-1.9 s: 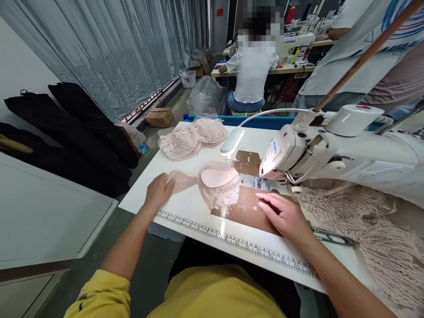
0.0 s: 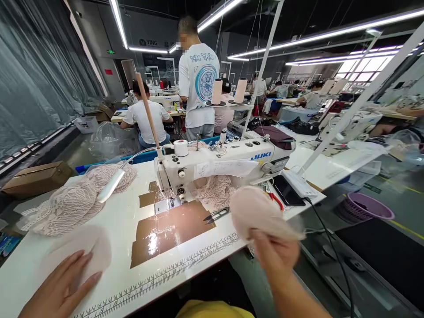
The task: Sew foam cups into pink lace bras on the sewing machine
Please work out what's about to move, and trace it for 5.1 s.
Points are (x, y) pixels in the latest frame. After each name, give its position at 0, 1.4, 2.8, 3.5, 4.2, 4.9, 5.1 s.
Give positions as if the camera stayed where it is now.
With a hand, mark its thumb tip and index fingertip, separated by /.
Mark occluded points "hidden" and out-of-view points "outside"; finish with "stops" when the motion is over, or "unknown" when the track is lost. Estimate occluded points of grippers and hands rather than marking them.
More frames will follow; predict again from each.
pink lace bra cup with oval foam pad: (76, 254) (67, 267) stops
pink lace bra cup with sheer mesh lining: (260, 215) (171, 271) (157, 293) (160, 277) (163, 268) (136, 222) (151, 216)
left hand: (99, 270)/(100, 250) (154, 288)/(162, 263) (160, 297)/(162, 265) (158, 254)/(163, 261) (161, 247)/(163, 258) (152, 212)/(146, 220) (177, 214)/(170, 221)
right hand: (242, 228)/(241, 222) (175, 257)/(179, 241) (164, 283)/(160, 285) (166, 246)/(171, 253) (165, 242)/(171, 245) (182, 215)/(180, 217) (179, 210)/(173, 215)

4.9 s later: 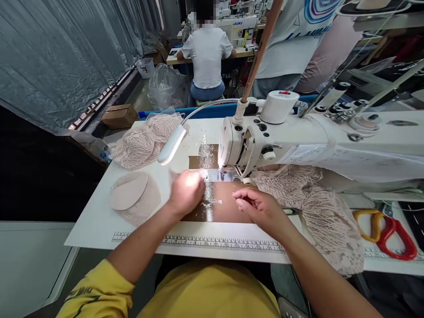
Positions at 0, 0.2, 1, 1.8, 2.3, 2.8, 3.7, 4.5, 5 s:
pink lace bra cup with sheer mesh lining: (187, 187) (200, 184) (201, 180) (198, 177) (209, 217) (213, 219) (198, 196) stops
left hand: (204, 182)/(197, 189) (229, 193)/(220, 198) (221, 184)/(225, 183) (211, 180)/(217, 172) (211, 202)/(217, 194) (219, 201)/(222, 186) (214, 200)/(216, 198) (213, 204)/(219, 205) (211, 204)/(221, 202)
right hand: (238, 200)/(234, 198) (233, 190)/(223, 191) (231, 191)/(222, 183) (234, 193)/(221, 187) (233, 195)/(221, 193) (235, 193)/(223, 187) (239, 192)/(227, 186) (239, 216)/(224, 207) (241, 216)/(224, 207)

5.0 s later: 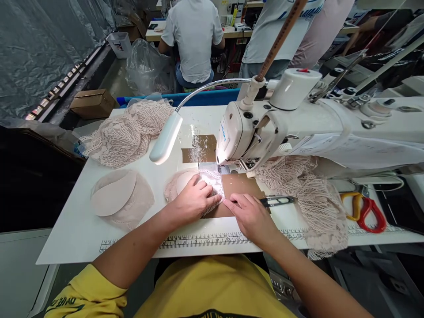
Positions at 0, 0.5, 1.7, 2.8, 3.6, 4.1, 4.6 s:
pink lace bra cup with sheer mesh lining: (194, 191) (194, 191) (194, 191) (194, 191) (194, 191) (195, 187) (194, 173)
left hand: (210, 200)/(220, 197) (214, 201)/(222, 196) (214, 202)/(220, 201) (213, 201)/(223, 192) (211, 193)/(220, 184) (208, 193)/(218, 180) (208, 179)/(218, 169)
right hand: (241, 210)/(223, 201) (240, 205)/(223, 197) (236, 211)/(223, 206) (240, 205)/(224, 200) (237, 203)/(226, 202) (236, 200)/(225, 197) (234, 188)/(223, 184)

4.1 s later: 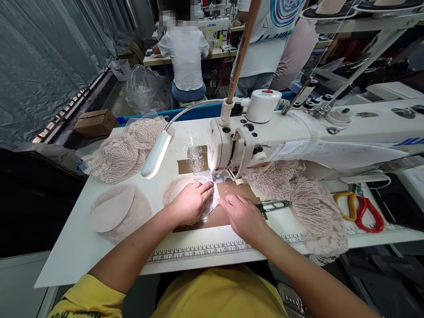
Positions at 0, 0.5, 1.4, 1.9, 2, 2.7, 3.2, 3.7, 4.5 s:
pink lace bra cup with sheer mesh lining: (191, 198) (189, 184) (187, 175) (193, 197) (195, 203) (195, 203) (194, 198) (194, 198) (195, 189)
left hand: (204, 202)/(213, 189) (204, 188)/(213, 178) (203, 183)/(213, 177) unknown
right hand: (231, 208)/(221, 205) (229, 195)/(218, 192) (227, 192)/(214, 184) (225, 191)/(214, 185) (225, 192)/(214, 188) (224, 192)/(215, 190) (220, 200)/(214, 200) (222, 195)/(215, 192) (223, 191)/(214, 186)

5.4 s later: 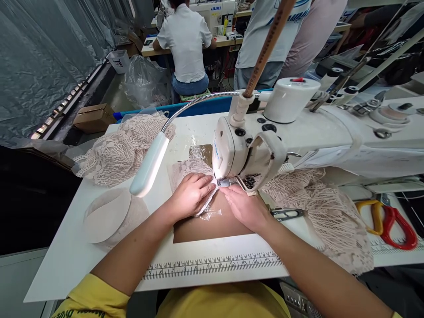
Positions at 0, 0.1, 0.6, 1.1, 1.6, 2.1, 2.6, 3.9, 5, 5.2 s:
pink lace bra cup with oval foam pad: (115, 218) (115, 218) (115, 218) (115, 218) (115, 218) (115, 218) (115, 218) (115, 218) (131, 246) (197, 273)
pink lace bra cup with sheer mesh lining: (193, 186) (193, 187) (193, 188) (190, 187) (191, 188) (190, 189) (190, 189) (185, 179) (172, 173) (172, 173)
left hand: (212, 195)/(217, 186) (214, 199)/(218, 190) (214, 202)/(220, 194) (216, 202)/(220, 194) (217, 204)/(220, 197) (219, 202)/(222, 191) (217, 200)/(220, 195) (208, 185)/(212, 180) (118, 237)/(121, 231) (186, 242)/(190, 224)
right hand: (229, 195)/(218, 188) (230, 193)/(220, 187) (230, 197)/(218, 190) (229, 199)/(218, 192) (229, 198)/(219, 193) (231, 197)/(220, 189) (230, 198)/(218, 194) (231, 197)/(218, 191) (228, 200)/(218, 194) (229, 203)/(221, 201)

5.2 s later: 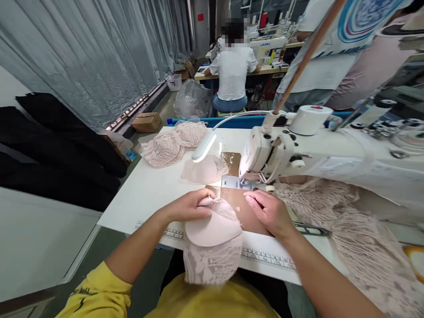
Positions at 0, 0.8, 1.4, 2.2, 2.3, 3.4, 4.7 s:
pink lace bra cup with oval foam pad: (213, 238) (225, 211) (226, 214) (224, 202) (223, 202) (220, 197) (222, 189)
left hand: (210, 213)/(214, 203) (229, 182)/(230, 182) (237, 199)/(241, 187) (232, 192)/(239, 190) (233, 195)/(240, 193) (238, 199)/(246, 193) (238, 193)/(244, 190)

